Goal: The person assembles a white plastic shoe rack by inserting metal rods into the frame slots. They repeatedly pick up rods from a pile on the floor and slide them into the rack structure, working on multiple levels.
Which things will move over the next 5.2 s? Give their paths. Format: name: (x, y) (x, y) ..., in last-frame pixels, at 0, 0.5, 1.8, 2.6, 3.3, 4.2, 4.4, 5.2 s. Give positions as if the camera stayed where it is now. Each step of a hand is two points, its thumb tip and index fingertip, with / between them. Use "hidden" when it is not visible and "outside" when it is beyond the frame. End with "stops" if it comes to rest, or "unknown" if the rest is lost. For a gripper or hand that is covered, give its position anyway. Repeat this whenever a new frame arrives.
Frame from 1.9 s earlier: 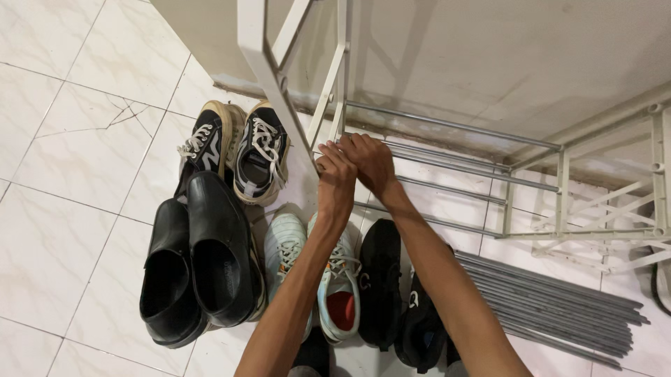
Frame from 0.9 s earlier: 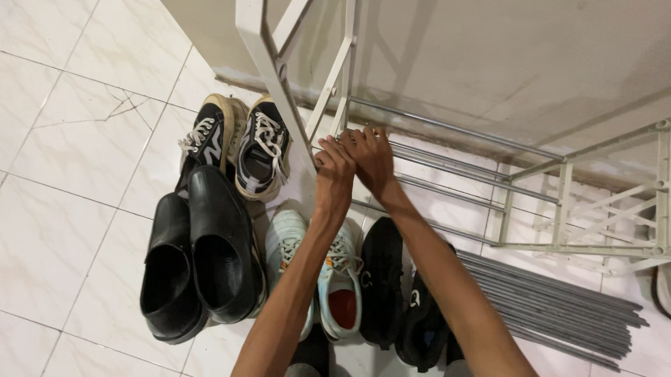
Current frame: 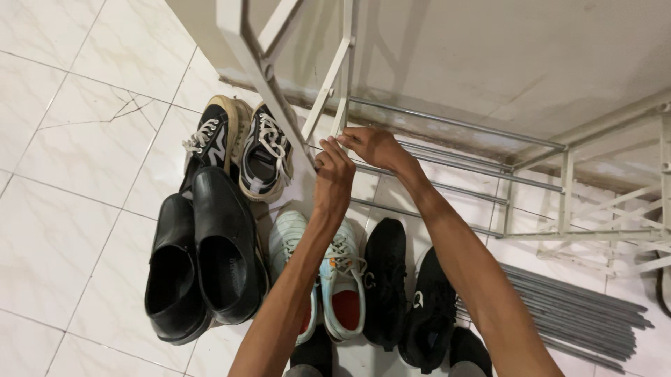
gray metal rod: (450, 164) (445, 169) (448, 165) (451, 163) (430, 167) (429, 168) (430, 170) (424, 169)
white plastic rack side frame: (327, 91) (326, 92) (326, 91) (324, 91) (314, 102) stops
white plastic rack side frame: (663, 170) (663, 170) (663, 170) (663, 170) (663, 170) (663, 170) (669, 191) (666, 184)
left hand: (330, 166)/(328, 136) (325, 165)/(326, 135) (337, 150)/(333, 139) (330, 150)/(324, 132) (394, 172)/(406, 146) (532, 206)/(536, 195) (538, 206)/(537, 201) (535, 200)/(525, 198)
right hand: (338, 140)/(346, 143) (344, 144)/(352, 142) (345, 148)/(349, 140) (341, 147)/(354, 148) (436, 177)/(448, 161) (603, 244)/(586, 245) (561, 201)/(560, 196) (551, 187)/(557, 187)

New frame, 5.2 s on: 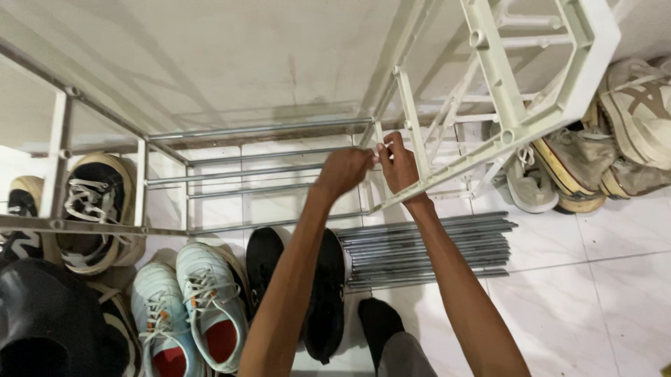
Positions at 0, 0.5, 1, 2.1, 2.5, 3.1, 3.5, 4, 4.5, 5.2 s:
white plastic rack side frame: (412, 123) (412, 126) (407, 124) (414, 121) (415, 120) (418, 121) (419, 115) (425, 111) stops
left hand: (375, 160)/(368, 161) (370, 163)/(368, 161) (375, 162)/(370, 160) (374, 162)/(375, 160) (368, 165)/(376, 156) (384, 162)/(383, 161) (377, 161)/(383, 152) (373, 158)/(385, 148) (379, 157)/(378, 150) (385, 155)/(379, 147)
right hand: (378, 145)/(385, 142) (378, 147)/(384, 141) (376, 148)/(382, 142) (384, 163)/(384, 136) (384, 164)/(385, 136) (387, 163)/(388, 134) (387, 160)/(391, 132) (390, 162)/(392, 131) (389, 158)/(392, 129) (388, 137)/(392, 149)

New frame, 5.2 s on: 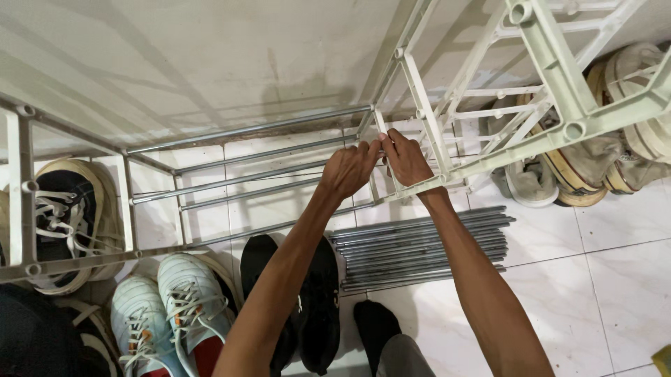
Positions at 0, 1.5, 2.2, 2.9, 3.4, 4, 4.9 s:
gray metal rod: (258, 176) (258, 174) (265, 171) (261, 167) (261, 167) (272, 169) (271, 171)
white plastic rack side frame: (23, 186) (23, 186) (23, 186) (23, 186) (23, 186) (23, 186) (55, 156)
white plastic rack side frame: (426, 113) (432, 114) (438, 107) (429, 115) (429, 110) (412, 154) (412, 154)
left hand: (379, 155)/(372, 146) (380, 150)/(377, 158) (395, 160)/(386, 161) (362, 158)/(359, 151) (324, 168)/(328, 154) (184, 192)/(153, 169) (165, 208)/(130, 179)
right hand: (382, 137)/(387, 148) (383, 139)/(387, 145) (385, 138)/(390, 140) (394, 138)/(386, 128) (419, 174)/(414, 175) (262, 210)/(261, 200) (168, 190)/(183, 185)

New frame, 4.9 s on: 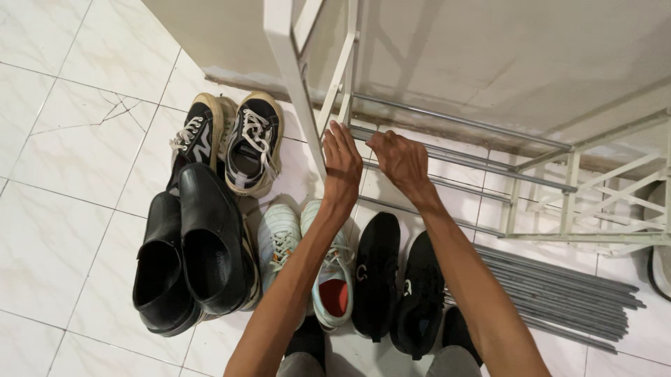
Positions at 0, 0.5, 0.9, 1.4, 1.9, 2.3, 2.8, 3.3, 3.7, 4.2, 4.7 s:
gray metal rod: (457, 158) (463, 158) (462, 165) (460, 159) (468, 164) (459, 162) (459, 168) (486, 172) (470, 160) (434, 170) (401, 206)
white plastic rack side frame: (335, 87) (333, 86) (333, 83) (332, 86) (331, 82) (331, 83) (332, 84) (322, 82) (312, 80) stops
left hand: (345, 156)/(340, 124) (339, 154)/(338, 122) (338, 154)/(338, 122) (340, 154)/(337, 122) (337, 154)/(337, 119) (335, 155)/(334, 118) (333, 150)/(333, 117) (323, 150)/(324, 116) (357, 148)/(361, 124) (326, 190)/(334, 176) (350, 213)/(361, 198)
right hand: (367, 143)/(377, 143) (369, 139)/(378, 145) (357, 140)/(362, 136) (358, 138)/(362, 139) (351, 136)/(354, 138) (350, 137)/(350, 135) (354, 141)/(354, 134) (398, 148)/(403, 157) (372, 145)/(375, 144) (421, 177)/(430, 171) (393, 214)/(398, 206)

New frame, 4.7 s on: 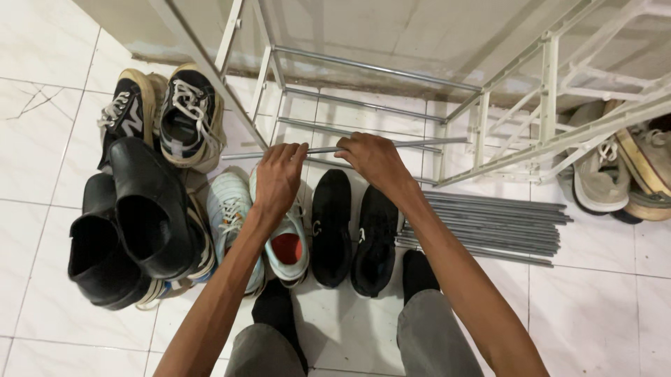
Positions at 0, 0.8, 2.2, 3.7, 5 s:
gray metal rod: (344, 149) (397, 197) (484, 217) hidden hidden
gray metal rod: (377, 69) (377, 69) (377, 69) (377, 69) (393, 71)
white plastic rack side frame: (233, 23) (233, 23) (233, 23) (233, 23) (254, 25)
left hand: (296, 162)/(304, 145) (374, 198)/(379, 190) (427, 214)/(438, 204) (280, 105)/(261, 70) (284, 82)/(272, 56)
right hand: (336, 157)/(342, 150) (408, 207)/(411, 198) (501, 218)/(501, 212) (322, 98)/(326, 74) (291, 64)/(295, 60)

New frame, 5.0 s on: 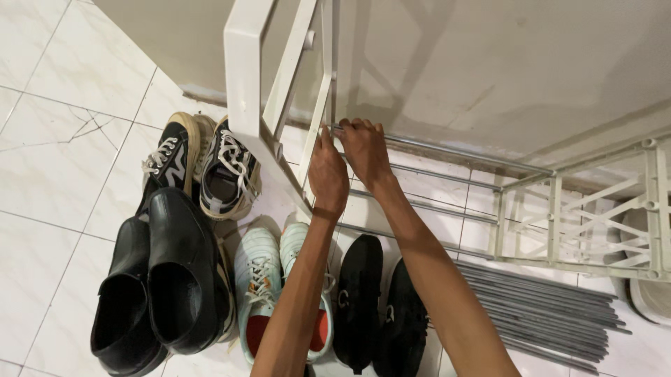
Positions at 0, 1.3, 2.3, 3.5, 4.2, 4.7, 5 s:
white plastic rack side frame: (312, 105) (302, 103) (299, 102) (291, 97) (295, 97) (291, 97) (287, 100)
right hand: (339, 132)/(344, 128) (346, 133)/(340, 120) (338, 129)/(338, 120) (336, 128)/(340, 119) (330, 124)/(337, 120) stops

